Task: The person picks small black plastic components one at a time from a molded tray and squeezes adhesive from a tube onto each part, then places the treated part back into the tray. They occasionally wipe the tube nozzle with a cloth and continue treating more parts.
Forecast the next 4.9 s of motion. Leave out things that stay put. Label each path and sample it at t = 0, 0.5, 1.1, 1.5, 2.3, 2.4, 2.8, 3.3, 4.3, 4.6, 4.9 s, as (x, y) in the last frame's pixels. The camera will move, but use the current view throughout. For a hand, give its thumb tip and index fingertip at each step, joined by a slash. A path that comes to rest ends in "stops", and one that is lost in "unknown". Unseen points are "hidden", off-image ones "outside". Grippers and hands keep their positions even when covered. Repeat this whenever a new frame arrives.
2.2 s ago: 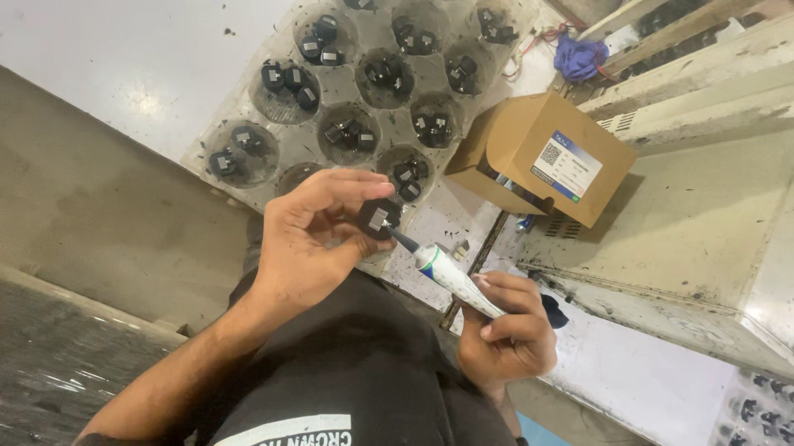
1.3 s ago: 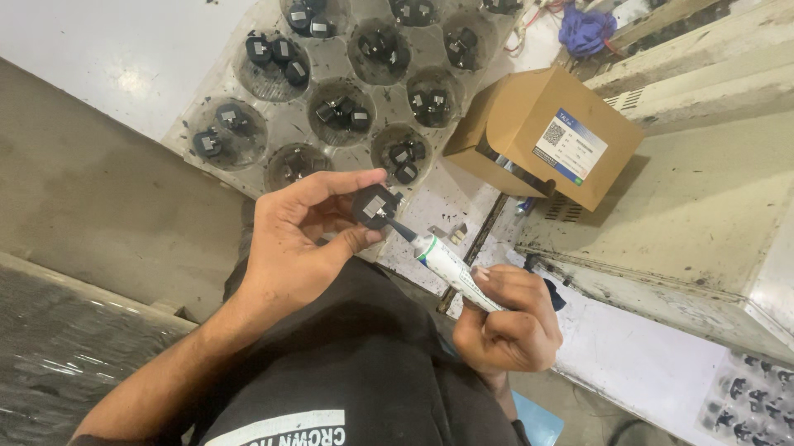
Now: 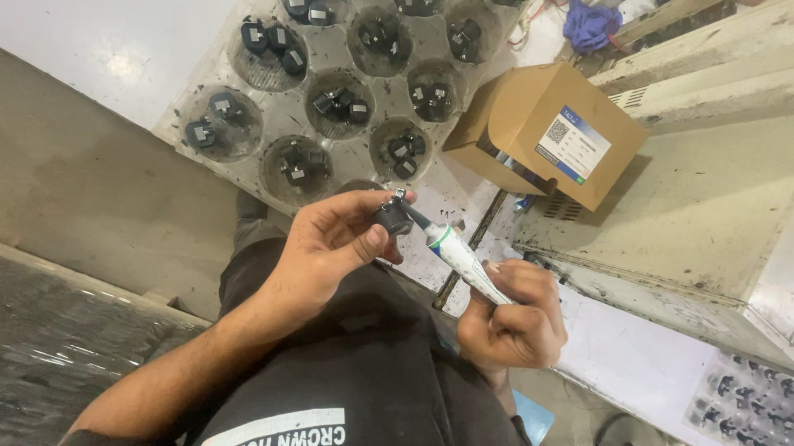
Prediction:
white and blue adhesive tube: (459, 254) (466, 240) (474, 189) (474, 184) (456, 185) (449, 184) (366, 169) (249, 163) (212, 149) (225, 140) (225, 145)
small black plastic component: (393, 214) (376, 197) (256, 159) (243, 145) stops
small black plastic component: (253, 36) (253, 36) (253, 36) (253, 36) (244, 34) (239, 38) outside outside outside outside (112, 41)
left hand: (382, 231)/(399, 198) (362, 218)/(375, 182) (256, 170)/(251, 142) (233, 161)/(240, 132) (255, 65)/(251, 38) (248, 67)/(251, 47) (204, 50)/(201, 3) (139, 66)/outside (106, 63)/outside (116, 69)/(146, 15) (135, 94)/(186, 70)
right hand: (479, 264)/(500, 311) (480, 255)/(512, 290) (482, 214)/(495, 218) (484, 207)/(496, 215) (459, 211)/(468, 211) (451, 211)/(460, 208) (361, 192)/(388, 216) (260, 175)/(275, 231) (231, 163)/(221, 211) (230, 153)/(231, 215) (236, 159)/(226, 212)

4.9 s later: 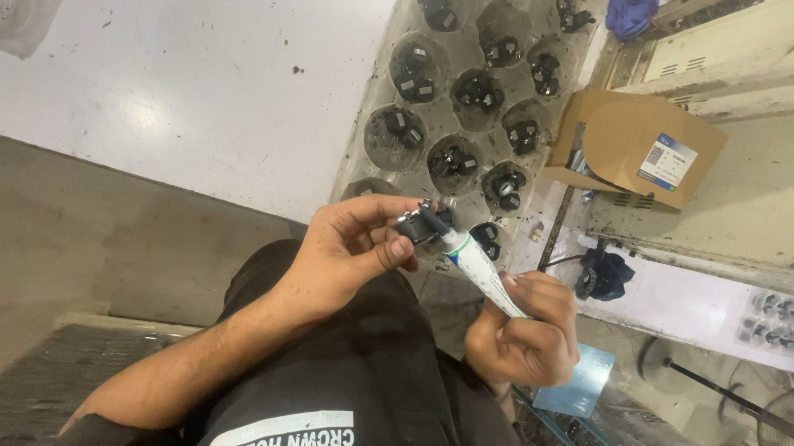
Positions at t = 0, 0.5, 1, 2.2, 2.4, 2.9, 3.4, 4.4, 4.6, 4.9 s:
white and blue adhesive tube: (476, 265) (476, 266) (527, 264) (532, 269) (560, 268) (484, 277) (479, 279) (474, 284) (498, 283) (486, 286)
small black plastic component: (418, 223) (413, 221) (383, 141) (399, 164) stops
small black plastic component: (396, 121) (396, 121) (396, 121) (386, 132) (392, 134) (414, 205) (420, 207) (408, 213) (423, 229) (423, 240)
left hand: (407, 243)/(423, 208) (401, 235)/(422, 207) (385, 160)/(382, 124) (368, 138)/(380, 132) (378, 138)/(395, 126) (406, 217)/(413, 176) (400, 226)/(433, 176) (411, 240)/(424, 185) (414, 253)/(429, 206) (412, 261)/(431, 223)
right hand: (491, 276)/(507, 321) (486, 273)/(507, 317) (534, 279)/(556, 323) (535, 283)/(552, 321) (560, 291)/(574, 319) (489, 289)/(518, 327) (498, 290)/(509, 330) (492, 300)/(510, 341) (499, 298)/(525, 342) (498, 295)/(519, 346)

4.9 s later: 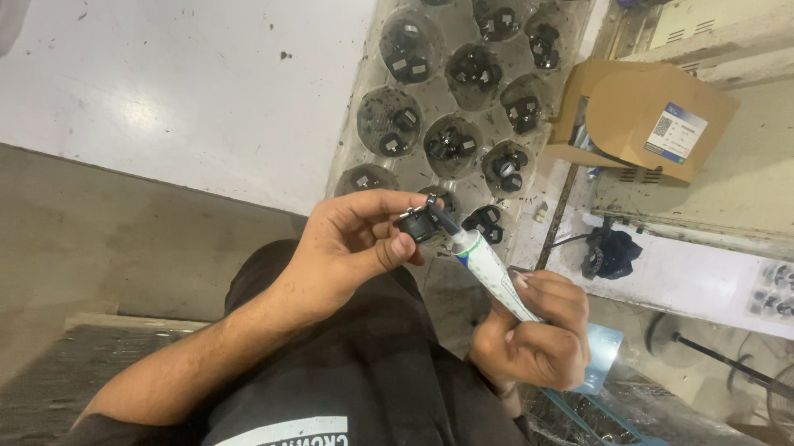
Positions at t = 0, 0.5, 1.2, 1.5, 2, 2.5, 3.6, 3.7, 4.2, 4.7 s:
white and blue adhesive tube: (486, 266) (483, 264) (526, 247) (527, 253) (539, 257) (506, 260) (476, 266) (476, 266) (473, 267) (485, 261)
small black plastic component: (418, 222) (418, 216) (372, 106) (374, 115) stops
small black plastic component: (406, 120) (406, 120) (406, 120) (406, 120) (411, 142) (418, 173) (412, 200) (412, 200) (407, 195) (425, 215)
left hand: (408, 244)/(427, 204) (403, 229)/(428, 203) (370, 119)/(370, 92) (359, 129)/(365, 108) (409, 122)/(418, 87) (427, 192)/(406, 150) (402, 222)/(422, 173) (404, 222)/(422, 172) (408, 221)/(421, 170) (416, 232)/(432, 198)
right hand: (499, 275)/(522, 326) (492, 271)/(516, 321) (525, 262)/(547, 304) (529, 269)/(549, 312) (544, 273)/(564, 311) (508, 271)/(544, 304) (498, 278)/(513, 318) (496, 276)/(514, 318) (492, 276)/(508, 318) (491, 268)/(517, 313)

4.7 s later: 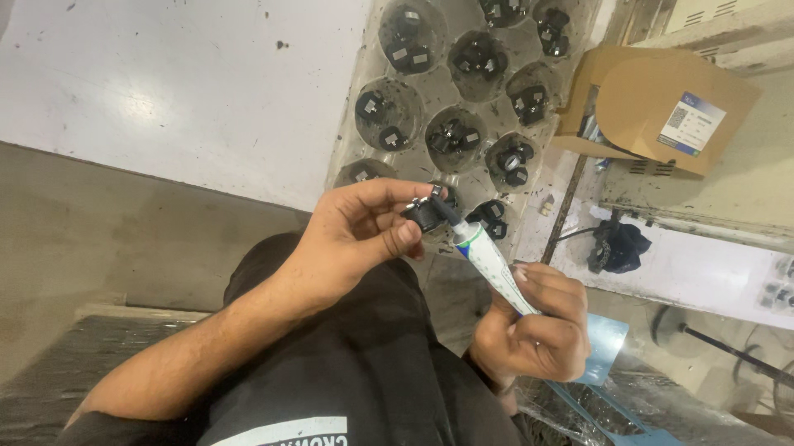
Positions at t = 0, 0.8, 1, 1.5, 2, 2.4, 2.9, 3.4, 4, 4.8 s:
white and blue adhesive tube: (488, 260) (489, 252) (557, 259) (606, 269) (652, 258) (665, 265) outside outside (674, 277) (538, 289)
small black plastic component: (424, 212) (422, 205) (397, 120) (394, 109) (406, 109) stops
small black plastic component: hidden hidden hidden hidden hidden (426, 211) (427, 204) (423, 200) (421, 207) (494, 216)
left hand: (415, 230)/(432, 194) (407, 217)/(430, 189) (402, 142)/(395, 98) (402, 125)/(385, 100) (412, 181)/(416, 163) (431, 222)/(428, 184) (427, 212)/(427, 191) (423, 207)/(423, 188) (428, 221)/(420, 194) (479, 232)/(515, 188)
right hand: (493, 267)/(520, 315) (494, 261)/(527, 311) (559, 272)/(585, 317) (609, 287)/(623, 328) (659, 273)/(675, 310) (677, 280)/(713, 302) (730, 428)/(756, 442) (737, 444)/(743, 439) (684, 295)/(703, 312) (545, 295)/(577, 338)

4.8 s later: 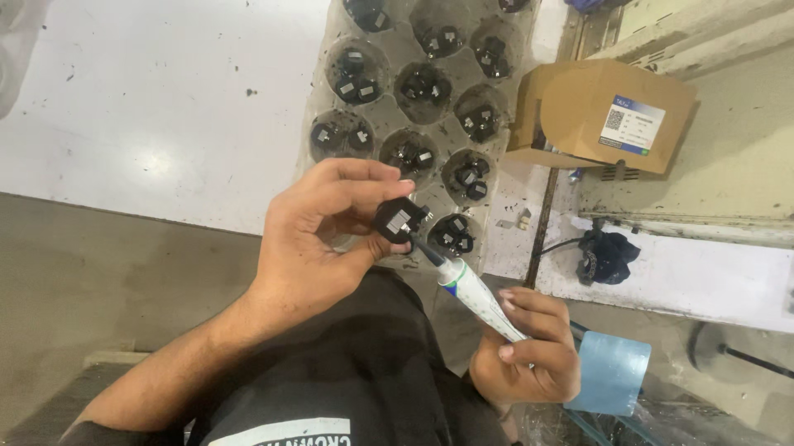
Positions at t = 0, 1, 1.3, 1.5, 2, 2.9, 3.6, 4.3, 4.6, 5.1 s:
white and blue adhesive tube: (474, 294) (459, 290) (465, 297) (489, 292) (470, 306) (549, 302) (592, 294) (594, 275) (590, 273) (565, 303)
small black plastic component: (398, 219) (377, 216) (386, 225) (399, 244) (391, 260) (364, 197) (379, 226) hidden hidden hidden
small black plastic component: hidden hidden hidden hidden hidden (404, 246) (404, 246) (397, 241) (427, 256) (503, 278)
left hand: (392, 237)/(408, 191) (370, 242)/(388, 184) (394, 254)/(402, 198) (397, 267)/(411, 217) (387, 281)/(405, 236) (369, 215)/(362, 180) (377, 239)/(378, 213) (410, 247)/(382, 224) (441, 267)/(419, 233) (498, 287)/(493, 244)
right hand: (482, 299)/(514, 340) (479, 294)/(497, 339) (484, 301)/(505, 347) (494, 297)/(519, 349) (484, 305)/(507, 357) (549, 315)/(583, 355) (597, 305)/(632, 340) (601, 288)/(630, 321) (607, 288)/(629, 301) (582, 306)/(622, 339)

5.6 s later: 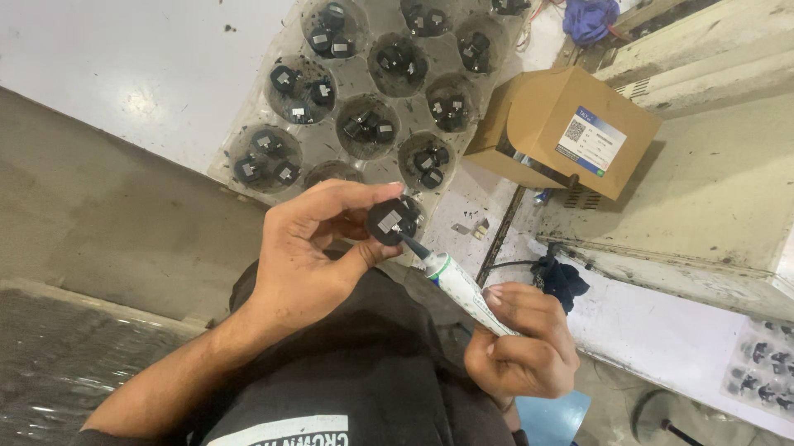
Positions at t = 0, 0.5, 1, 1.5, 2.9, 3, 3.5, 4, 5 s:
white and blue adhesive tube: (460, 287) (459, 285) (469, 274) (464, 273) (520, 246) (524, 245) (533, 249) (517, 259) (442, 300)
small black plastic component: (391, 222) (388, 216) (393, 216) (401, 230) (335, 209) (335, 208) (341, 209) (350, 210) hidden
small black plastic component: (354, 183) (354, 183) (354, 183) (354, 183) (354, 183) (354, 183) (360, 183) (337, 150) (362, 238)
left hand: (390, 242)/(398, 191) (386, 243)/(396, 187) (394, 240)/(400, 190) (390, 247)/(406, 214) (354, 214)/(325, 215) (355, 214)/(325, 217) (358, 191)/(359, 176) (360, 167)/(352, 124) (354, 257)/(369, 207)
right hand: (486, 308)/(501, 335) (486, 296)/(500, 334) (482, 285)/(505, 323) (486, 286)/(502, 327) (523, 258)/(558, 296) (527, 258)/(557, 296) (535, 265)/(562, 299) (520, 281)/(549, 301) (460, 308)/(481, 347)

